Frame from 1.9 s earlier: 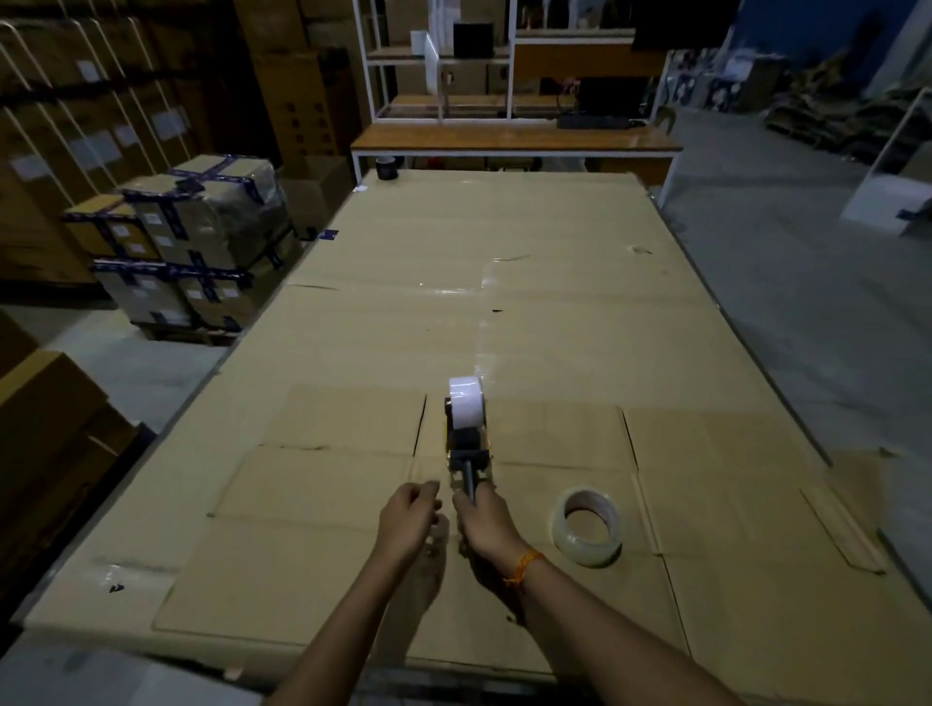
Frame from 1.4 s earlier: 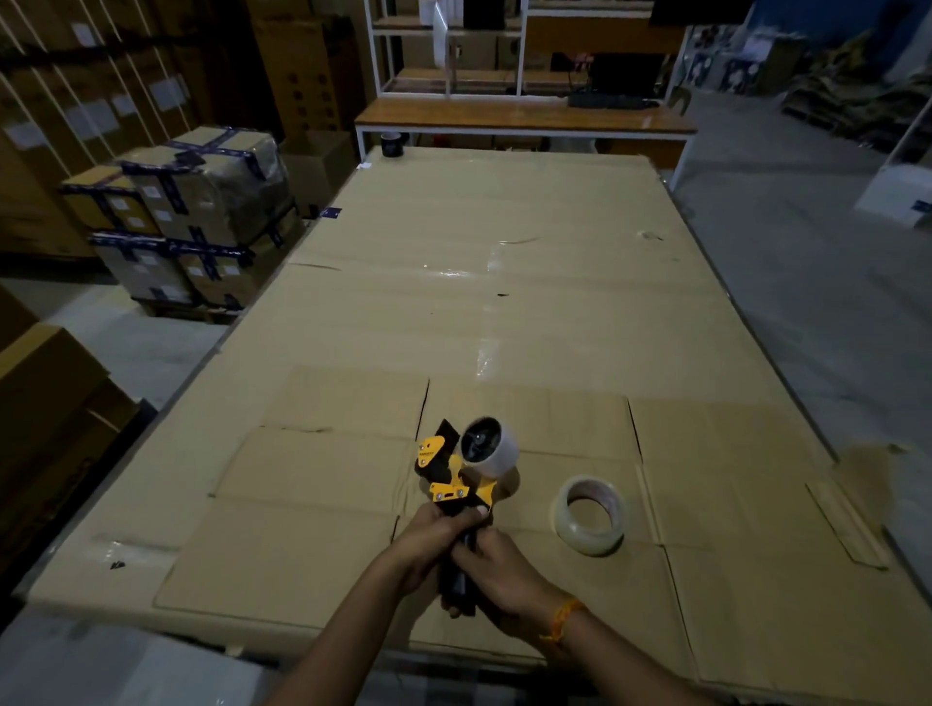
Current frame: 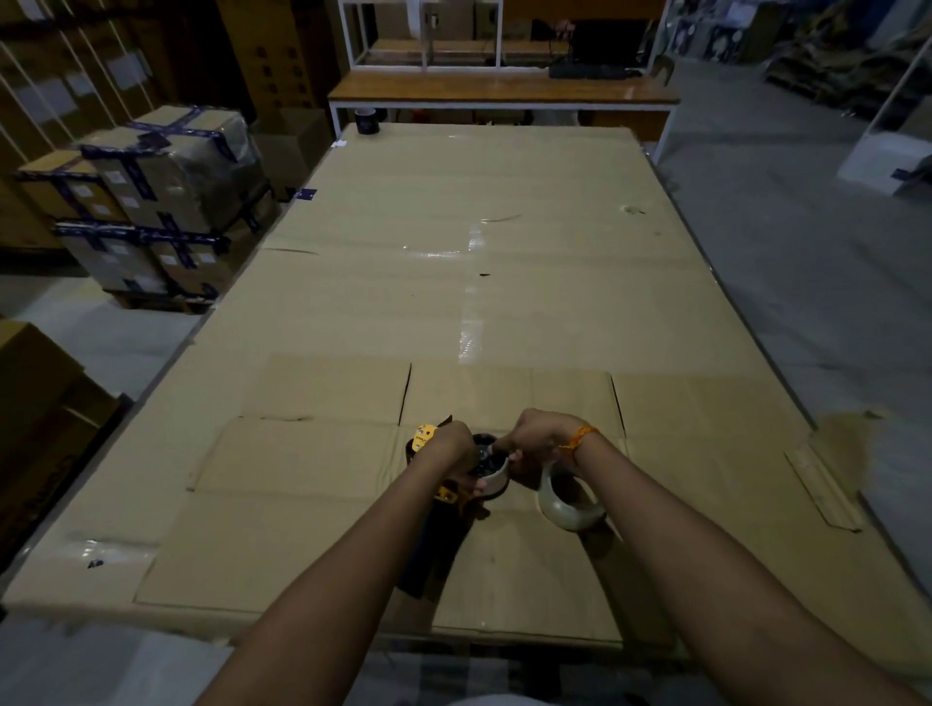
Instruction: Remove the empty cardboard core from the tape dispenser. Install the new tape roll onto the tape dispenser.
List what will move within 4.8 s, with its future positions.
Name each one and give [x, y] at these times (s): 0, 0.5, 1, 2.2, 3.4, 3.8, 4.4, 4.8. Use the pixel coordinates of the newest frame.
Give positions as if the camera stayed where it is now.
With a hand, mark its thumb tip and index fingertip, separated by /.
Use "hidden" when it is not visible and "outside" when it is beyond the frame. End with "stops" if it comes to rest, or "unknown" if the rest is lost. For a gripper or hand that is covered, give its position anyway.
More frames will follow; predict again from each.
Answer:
empty cardboard tape core: [489, 469] [486, 470] [490, 476] [484, 456] [560, 412] stops
clear packing tape roll: [571, 496] [571, 496] [571, 496] [571, 496] [571, 496] [574, 491] [556, 467] [501, 424]
left hand: [477, 461]/[463, 459] [464, 468]/[464, 475] [465, 471]/[470, 480] [471, 466]/[457, 466] [470, 460]/[455, 473] [436, 501]/[415, 501] [438, 534]/[421, 529] [442, 534]/[423, 522]
right hand: [493, 451]/[509, 458] [489, 449]/[507, 457] [487, 453]/[506, 462] [490, 447]/[500, 442] [571, 410]/[597, 427] [555, 526]/[594, 463] [546, 511]/[544, 495] [508, 482]/[503, 451]

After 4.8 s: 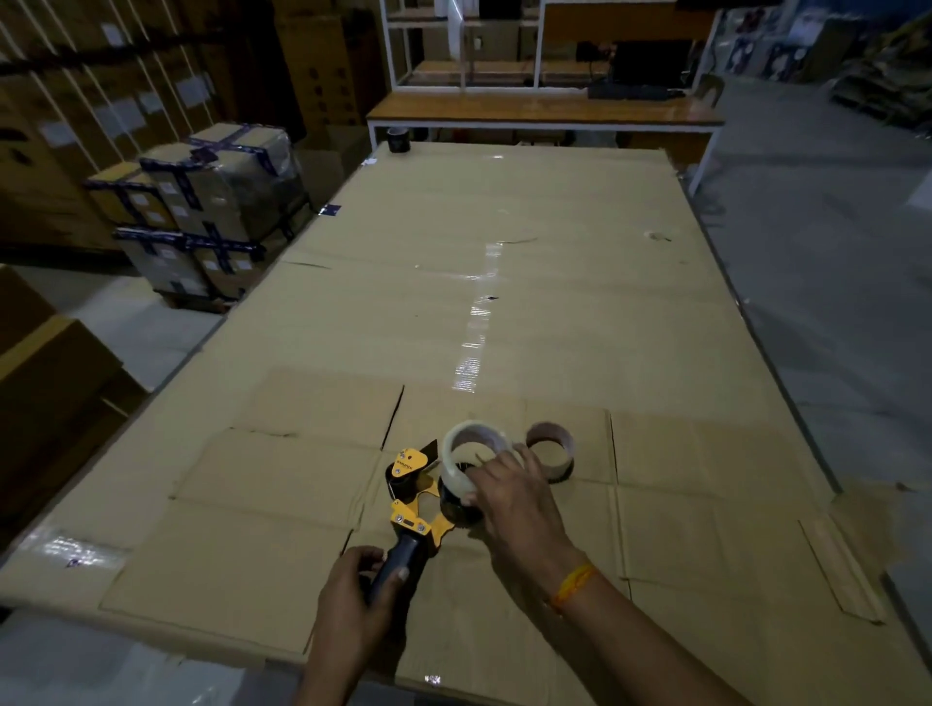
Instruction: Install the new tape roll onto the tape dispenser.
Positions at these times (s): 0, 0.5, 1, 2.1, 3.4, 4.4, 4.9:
yellow and black tape dispenser: [422, 514] [415, 512] [407, 509] [404, 510] [410, 517] [413, 521] [428, 523]
clear packing tape roll: [476, 460] [465, 478] [454, 480] [454, 484] [461, 489] stops
left hand: [400, 573]/[383, 557] [403, 569]/[392, 556] [398, 566]/[383, 565] [371, 511]/[379, 503] [420, 617]/[388, 614] [400, 510]/[394, 512] [420, 502]/[412, 491]
right hand: [475, 524]/[472, 490] [458, 530]/[455, 488] [422, 492]/[452, 448] [393, 497]/[414, 486] [451, 529]/[448, 497] [471, 525]/[461, 497] [485, 514]/[467, 494]

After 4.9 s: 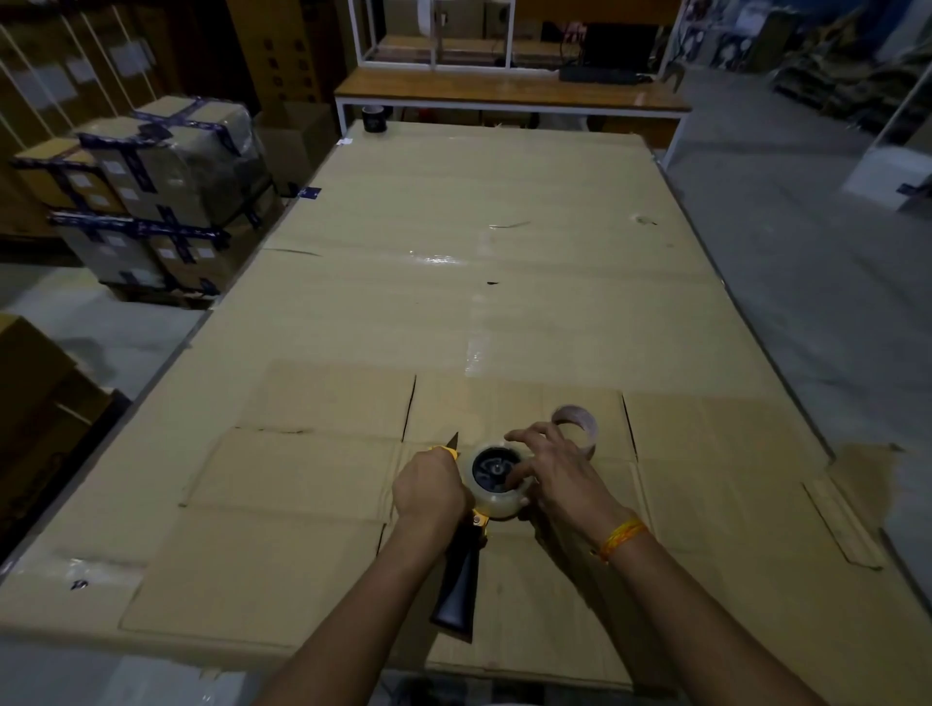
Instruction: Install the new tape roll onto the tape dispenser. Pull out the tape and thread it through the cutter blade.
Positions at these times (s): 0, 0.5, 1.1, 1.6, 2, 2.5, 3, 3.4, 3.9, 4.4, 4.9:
yellow and black tape dispenser: [469, 512] [470, 513] [465, 510] [458, 510] [457, 510] [458, 510] [457, 509] [456, 509] [460, 506] [455, 503] [452, 501]
clear packing tape roll: [498, 476] [498, 477] [482, 467] [473, 463] [466, 462] [464, 460] [458, 458] [454, 458] [450, 457] stops
left hand: [459, 493]/[450, 482] [448, 482]/[446, 481] [444, 489]/[430, 491] [438, 506]/[430, 503] [438, 516]/[434, 515] [427, 528]/[420, 531] [406, 533]/[399, 532] [396, 527]/[389, 529] [393, 523]/[386, 525] [383, 517]/[379, 514] [384, 516]/[380, 514]
right hand: [526, 499]/[506, 481] [464, 555]/[499, 509] [466, 564]/[479, 559] [464, 560]/[481, 551] [471, 554]/[485, 544] [478, 552]/[492, 539] [483, 546]/[495, 532] [490, 542]/[499, 532] [499, 536]/[504, 506] [455, 527]/[490, 514] [443, 523]/[508, 530]

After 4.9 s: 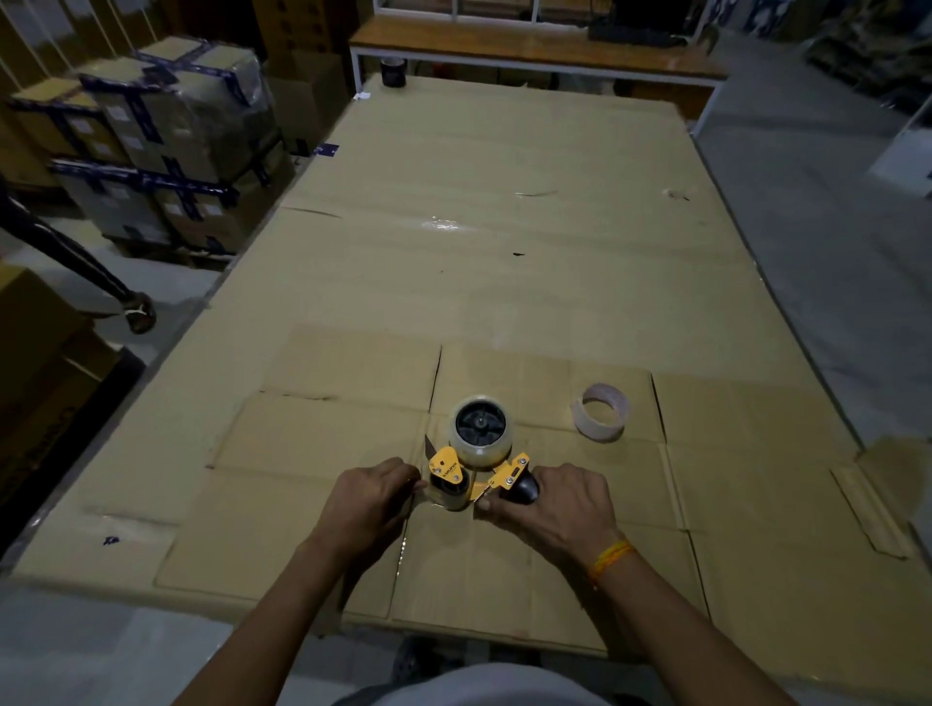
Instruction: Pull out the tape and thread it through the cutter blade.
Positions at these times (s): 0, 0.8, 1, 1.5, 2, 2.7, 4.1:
yellow and black tape dispenser: [488, 476] [488, 475] [489, 477] [490, 479] [511, 421] [518, 435] [486, 449]
clear packing tape roll: [481, 429] [481, 430] [480, 431] [485, 431] [518, 362] [518, 375] [485, 398]
left hand: [416, 488]/[412, 485] [411, 489]/[402, 482] [391, 484]/[389, 473] [393, 494]/[386, 525] [475, 522]/[475, 568] [467, 438]/[465, 440] [468, 378]/[474, 380]
right hand: [481, 497]/[543, 506] [493, 500]/[540, 500] [498, 504]/[536, 509] [506, 516]/[519, 512] [524, 442]/[536, 452] [532, 466]/[539, 466] [486, 489]/[493, 490]

